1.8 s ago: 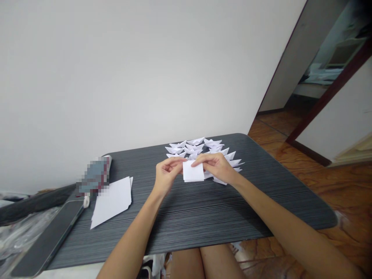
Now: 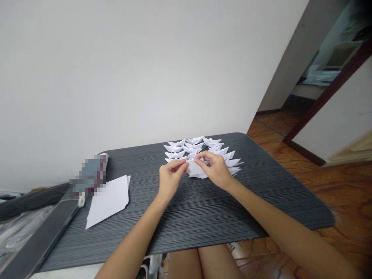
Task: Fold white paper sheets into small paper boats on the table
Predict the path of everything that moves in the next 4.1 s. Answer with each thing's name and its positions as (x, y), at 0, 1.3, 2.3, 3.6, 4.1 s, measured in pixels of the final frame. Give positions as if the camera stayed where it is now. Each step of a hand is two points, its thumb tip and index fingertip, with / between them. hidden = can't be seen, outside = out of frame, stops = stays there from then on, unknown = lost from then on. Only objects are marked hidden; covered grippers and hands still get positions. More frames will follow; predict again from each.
folded white paper sheet: (195, 167) (194, 166) (175, 166) (195, 167) (193, 163)
left hand: (189, 164)/(191, 161) (186, 162)/(187, 162) (173, 157)/(172, 167) (189, 167)/(191, 159) (186, 163)/(187, 161)
right hand: (196, 161)/(194, 161) (197, 157)/(196, 160) (197, 160)/(198, 166) (196, 158)/(198, 166) (196, 162)/(192, 152)

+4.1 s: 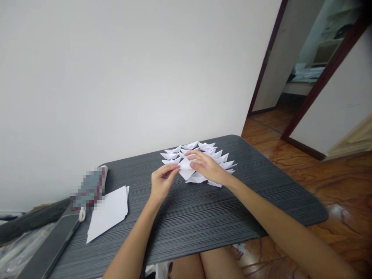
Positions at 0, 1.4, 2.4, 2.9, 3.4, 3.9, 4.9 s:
folded white paper sheet: (187, 170) (191, 170) (191, 173) (193, 175) (193, 176) (191, 173) (189, 168)
left hand: (179, 170)/(181, 168) (183, 173)/(185, 168) (187, 173)/(188, 175) (188, 174)/(189, 177) (188, 174)/(188, 177) (181, 173)/(186, 165) (178, 169)/(185, 166)
right hand: (188, 168)/(185, 159) (190, 164)/(196, 167) (189, 165)/(196, 168) (189, 167)/(196, 167) (188, 170)/(186, 163) (193, 171)/(191, 169) (189, 169)/(183, 169)

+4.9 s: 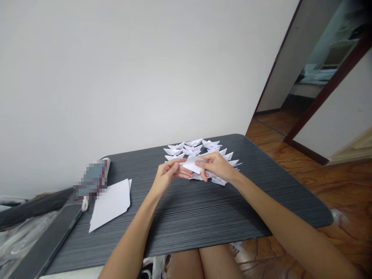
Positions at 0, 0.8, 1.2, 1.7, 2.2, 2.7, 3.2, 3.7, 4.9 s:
folded white paper sheet: (194, 164) (196, 170) (196, 172) (195, 169) (196, 171) (194, 173) (192, 170) (192, 170) (193, 163)
left hand: (183, 164)/(189, 162) (187, 170)/(191, 169) (188, 171)/(191, 171) (191, 173)/(192, 177) (191, 175)/(192, 180) (189, 174)/(189, 183) (187, 169)/(192, 163) (188, 172)/(192, 168) (190, 168)/(189, 165)
right hand: (195, 165)/(187, 165) (200, 171)/(193, 173) (200, 172)/(198, 174) (198, 168)/(188, 164) (193, 171)/(193, 170) (194, 166)/(196, 173) (194, 161)/(191, 162) (191, 163)/(190, 164) (192, 168)/(187, 158)

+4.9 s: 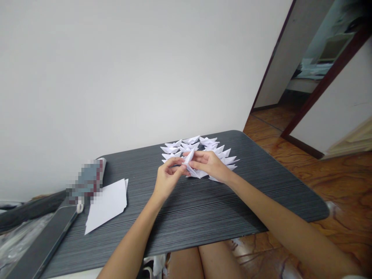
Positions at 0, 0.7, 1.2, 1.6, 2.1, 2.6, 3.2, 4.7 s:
folded white paper sheet: (189, 161) (188, 161) (191, 160) (191, 165) (195, 168) (196, 167) (197, 168) (191, 172)
left hand: (186, 166)/(186, 163) (190, 168)/(186, 162) (186, 166)/(186, 162) (185, 167)/(185, 165) (191, 178)/(194, 168) (186, 175)/(194, 165) (190, 173)/(193, 167) (188, 166)/(188, 168)
right hand: (188, 166)/(183, 156) (189, 167)/(180, 158) (189, 164)/(183, 157) (189, 169)/(188, 159) (196, 170)/(189, 170) (191, 170)/(188, 169) (193, 171)/(189, 165) (189, 163)/(193, 170)

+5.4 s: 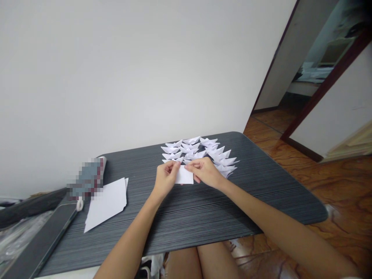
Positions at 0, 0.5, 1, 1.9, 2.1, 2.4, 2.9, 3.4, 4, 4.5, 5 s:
folded white paper sheet: (184, 175) (183, 168) (183, 170) (183, 171) (185, 171) (186, 160) (187, 163) (189, 162) (191, 163) (192, 165) (185, 169)
left hand: (181, 162)/(181, 169) (183, 174)/(184, 161) (187, 178)/(192, 167) (183, 164)/(186, 164) (184, 164)/(187, 164) (186, 168)/(187, 158) (185, 169)/(188, 160) (183, 166)/(183, 163) (185, 167)/(185, 161) (187, 169)/(190, 163) (187, 166)/(188, 168)
right hand: (185, 167)/(187, 173) (187, 164)/(191, 169) (187, 163)/(187, 167) (187, 168)/(186, 163) (187, 168)/(187, 164) (191, 162)/(192, 160) (194, 163)/(187, 162) (192, 162)/(195, 163) (192, 161)/(201, 162) (192, 163)/(200, 162) (189, 163)/(189, 161)

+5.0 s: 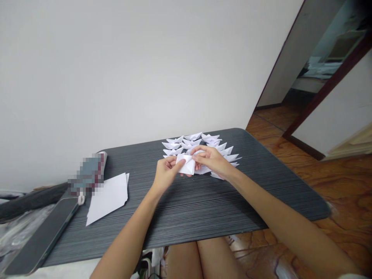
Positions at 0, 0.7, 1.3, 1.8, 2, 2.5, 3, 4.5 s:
folded white paper sheet: (186, 164) (187, 162) (189, 161) (189, 161) (191, 157) (191, 160) (188, 164) (189, 168)
left hand: (189, 161)/(190, 163) (178, 156)/(180, 150) (185, 163)/(187, 169) (179, 161)/(184, 157) (175, 160)/(180, 155) (181, 162)/(185, 157) (190, 167)/(192, 159) (185, 162)/(188, 169)
right hand: (191, 158)/(191, 157) (194, 157)/(191, 158) (190, 160)/(192, 165) (196, 158)/(188, 154) (199, 156)/(191, 153) (197, 157)/(189, 156) (196, 163)/(188, 165) (190, 161)/(191, 165)

